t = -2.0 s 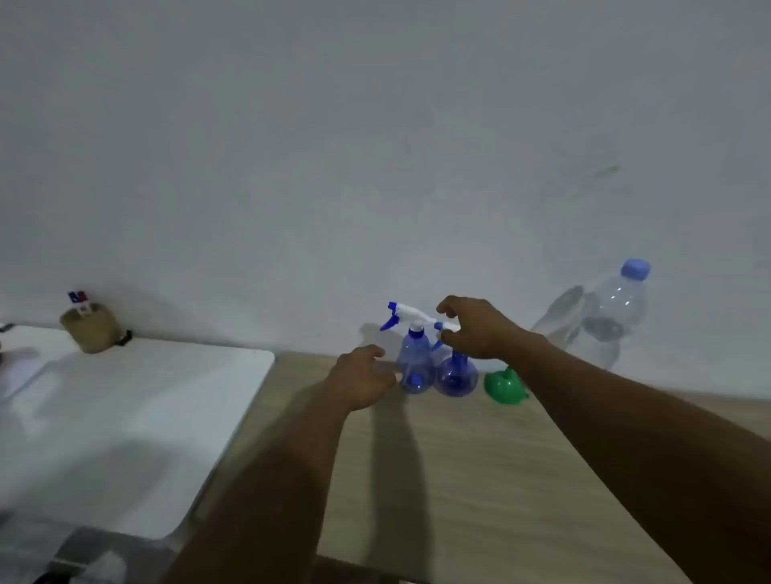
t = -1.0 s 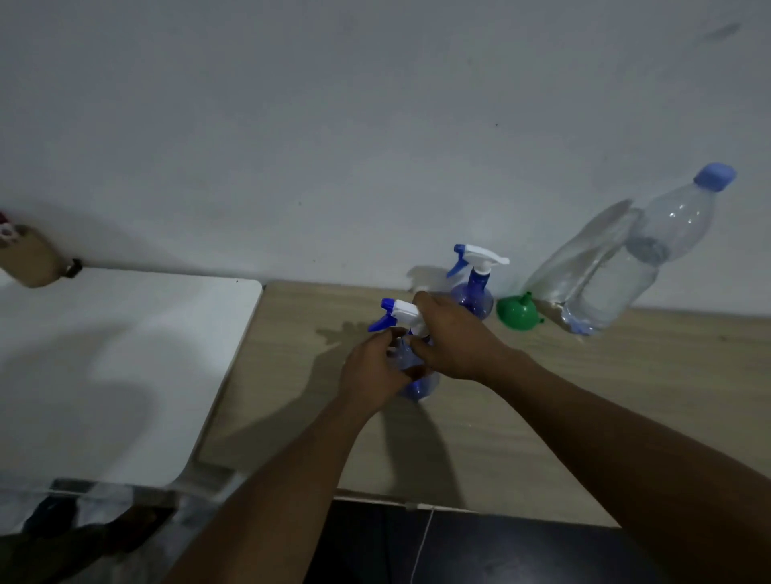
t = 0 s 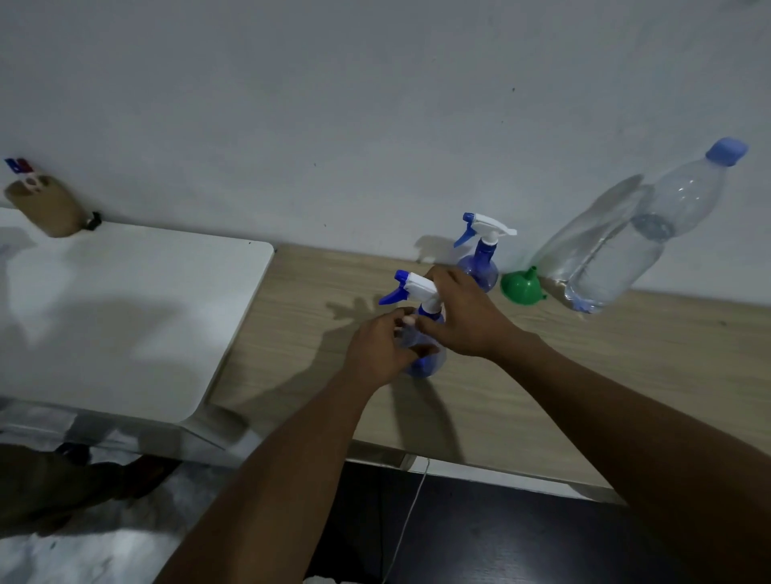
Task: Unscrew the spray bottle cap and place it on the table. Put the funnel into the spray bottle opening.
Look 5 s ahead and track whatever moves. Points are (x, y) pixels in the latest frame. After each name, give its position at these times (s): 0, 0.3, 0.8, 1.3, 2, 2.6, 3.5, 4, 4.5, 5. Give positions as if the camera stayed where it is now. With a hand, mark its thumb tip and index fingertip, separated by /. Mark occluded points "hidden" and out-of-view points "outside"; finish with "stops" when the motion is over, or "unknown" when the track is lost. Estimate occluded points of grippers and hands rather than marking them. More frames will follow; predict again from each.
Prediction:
white and blue spray nozzle with tube: (417, 288) (416, 288) (419, 285) (418, 284) (421, 284) (483, 202) (481, 398) stops
green plastic funnel: (522, 287) (522, 287) (522, 287) (522, 287) (522, 287) (522, 287) (522, 287) (522, 302) (522, 317) (513, 306)
right hand: (415, 320)/(427, 291) (408, 325)/(424, 288) (420, 328)/(417, 283) (417, 321)/(421, 280) (414, 326)/(421, 276) (488, 245)/(488, 224) (488, 416)/(483, 387) (508, 311)/(505, 281) (513, 303)/(514, 286) (506, 307)/(530, 289)

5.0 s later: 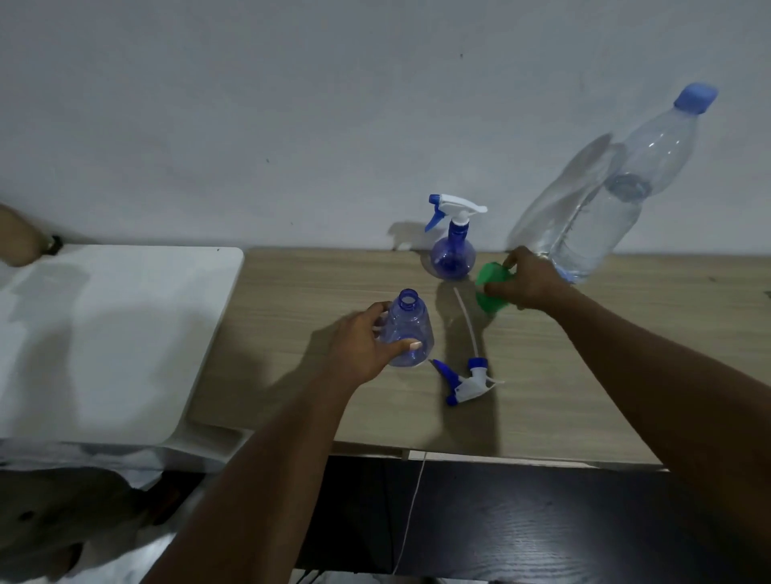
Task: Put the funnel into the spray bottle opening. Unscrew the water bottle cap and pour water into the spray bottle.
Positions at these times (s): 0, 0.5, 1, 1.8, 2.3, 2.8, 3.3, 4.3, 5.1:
tapered translucent blue spray bottle: (407, 329) (409, 342) (408, 347) (417, 342) stops
green plastic funnel: (492, 287) (413, 273) (406, 295) (417, 295) stops
large clear water bottle: (622, 194) (622, 194) (622, 194) (622, 194) (634, 201) (646, 256) (581, 315) (576, 309) (581, 302)
light blue bottle cap: (695, 98) (695, 98) (695, 98) (695, 98) (685, 102) (705, 150) (662, 208) (678, 210) (592, 385)
left hand: (419, 346)/(398, 309) (421, 357)/(398, 319) (421, 358)/(401, 322) (453, 403)/(432, 412) (663, 230)/(612, 204) (714, 237)/(620, 195) (649, 315)/(572, 250) (631, 315)/(575, 249) (631, 322)/(578, 253)
right hand: (483, 288)/(507, 267) (403, 287)/(433, 250) (397, 327)/(426, 270) (546, 287)/(548, 275) (672, 115)/(678, 94) (687, 152)/(697, 139) (624, 202)/(661, 205) (658, 225)/(648, 209) (579, 397)/(586, 379)

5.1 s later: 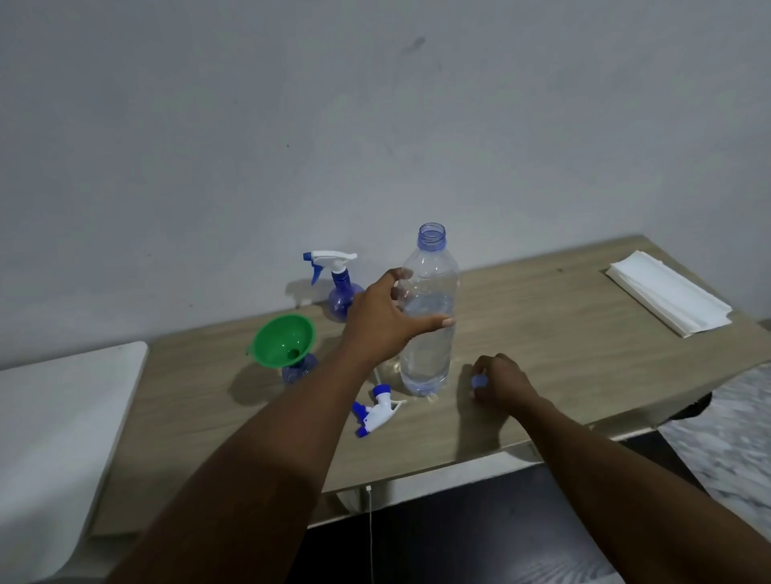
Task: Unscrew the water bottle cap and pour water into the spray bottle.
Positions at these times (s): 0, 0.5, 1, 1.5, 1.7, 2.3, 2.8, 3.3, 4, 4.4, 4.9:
tapered translucent blue spray bottle: (299, 372) (299, 372) (299, 372) (309, 390) stops
large clear water bottle: (428, 313) (424, 315) (418, 305) (409, 319) (407, 313) (413, 317) (409, 317) (405, 313) (408, 310) (408, 315) (415, 296)
left hand: (452, 319)/(411, 275) (440, 280)/(404, 261) (217, 343)/(204, 322) (329, 394)/(308, 368) stops
right hand: (473, 395)/(477, 379) (409, 337)/(417, 292) (401, 318)/(412, 282) (394, 342)/(394, 301) (402, 336)/(396, 297) (409, 338)/(399, 301) (408, 331)/(394, 298) (405, 326)/(391, 294) (407, 323)/(393, 290) (400, 335)/(396, 298) (395, 308)/(421, 276)

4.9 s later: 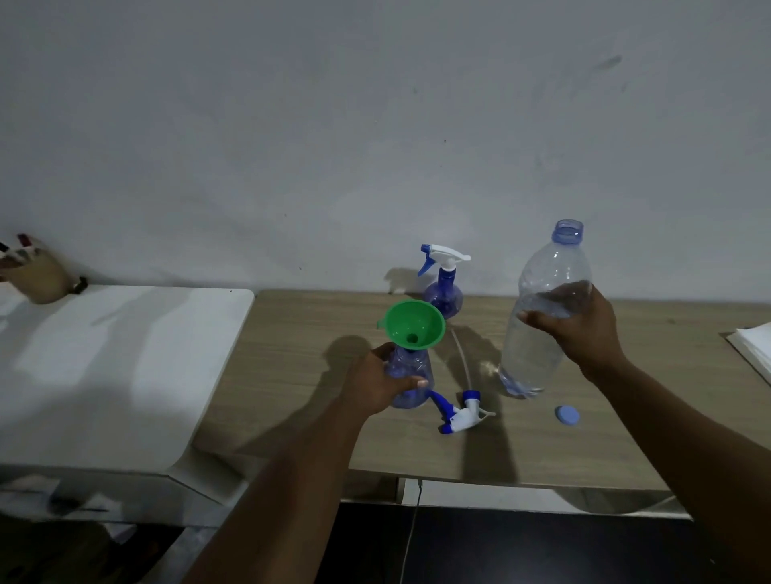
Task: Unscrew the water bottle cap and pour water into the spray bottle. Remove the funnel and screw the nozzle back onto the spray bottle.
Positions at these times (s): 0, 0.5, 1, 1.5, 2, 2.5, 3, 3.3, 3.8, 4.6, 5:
tapered translucent blue spray bottle: (410, 376) (409, 377) (395, 378) (390, 373) (380, 373) (375, 375) (376, 375) (375, 375) (377, 373) (386, 372) (386, 372)
white and blue spray nozzle with tube: (464, 415) (464, 415) (464, 415) (464, 415) (464, 415) (464, 415) (474, 411) (466, 408) (448, 301) (383, 248) (385, 244)
green plastic funnel: (414, 325) (414, 325) (389, 325) (415, 328) (424, 391) (419, 430) stops
left hand: (425, 386)/(410, 359) (426, 388)/(411, 360) (406, 386)/(384, 357) (411, 385)/(393, 356) (396, 384)/(378, 353) (391, 388)/(376, 355) (394, 388)/(376, 357) (392, 388)/(373, 356) (397, 387)/(378, 358) (409, 382)/(389, 351) (407, 382)/(391, 352)
right hand: (520, 320)/(550, 294) (526, 355)/(572, 340) (372, 338)/(387, 268) (392, 328)/(407, 300) (417, 412)/(442, 392) (414, 459)/(434, 414) (468, 428)/(470, 388) (463, 417)/(464, 395) (431, 310)/(438, 298) (383, 268)/(378, 248) (386, 268)/(379, 245)

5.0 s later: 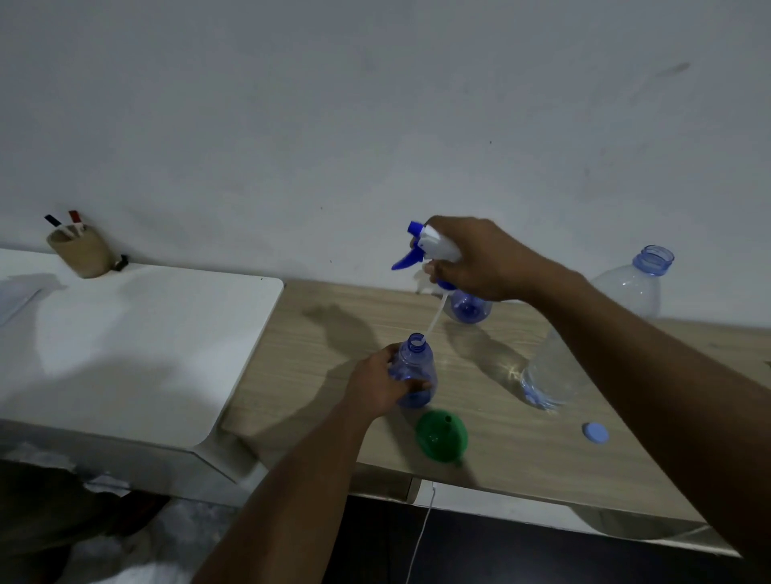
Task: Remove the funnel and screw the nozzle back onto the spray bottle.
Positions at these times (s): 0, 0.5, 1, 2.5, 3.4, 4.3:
tapered translucent blue spray bottle: (413, 372) (413, 374) (412, 376) (416, 375) (424, 382) (425, 383)
white and blue spray nozzle with tube: (434, 244) (403, 321) (387, 325) (397, 327) (409, 333) (409, 328)
left hand: (434, 384)/(419, 352) (436, 384)/(413, 355) (436, 384)/(410, 352) (432, 380)/(418, 359) (430, 388)/(419, 371) (434, 391)/(425, 368)
right hand: (427, 268)/(421, 244) (406, 338)/(403, 323) (411, 349)/(391, 315) (415, 350)/(419, 327) (409, 355)/(426, 328) (413, 357)/(424, 325)

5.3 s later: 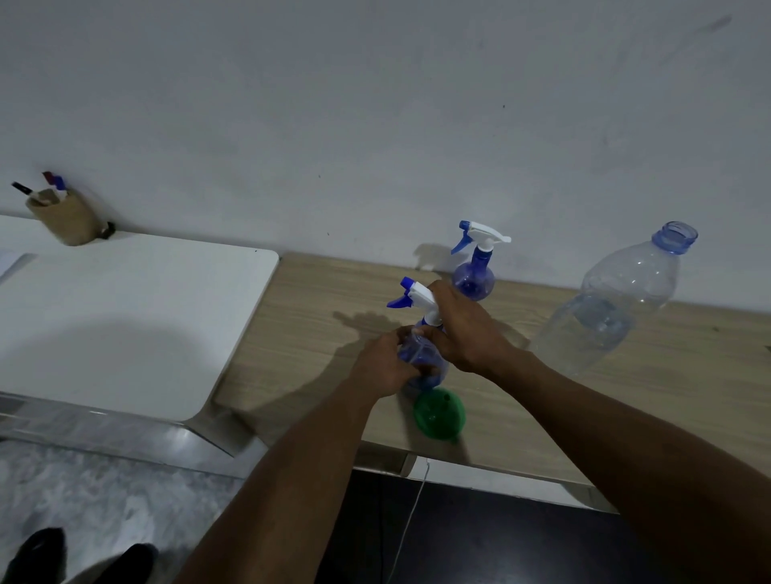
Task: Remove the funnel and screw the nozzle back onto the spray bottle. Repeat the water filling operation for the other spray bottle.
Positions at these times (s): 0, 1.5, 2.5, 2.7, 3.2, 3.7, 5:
tapered translucent blue spray bottle: (423, 358) (394, 456) (395, 250) (393, 260) stops
white and blue spray nozzle with tube: (420, 296) (415, 346) (393, 195) (394, 208) stops
round dark blue spray bottle: (475, 272) (475, 272) (475, 272) (475, 272) (475, 272) (473, 268) (386, 359)
left hand: (429, 371)/(420, 343) (403, 435)/(392, 437) (405, 274)/(388, 250) (407, 286)/(388, 254) (401, 285)/(387, 264) (446, 317)/(433, 296) (396, 384)/(389, 361)
right hand: (415, 328)/(422, 301) (401, 345)/(394, 357) (405, 205)/(403, 196) (405, 219)/(403, 209) (401, 218)/(399, 206) (474, 251)/(482, 238) (387, 356)/(387, 332)

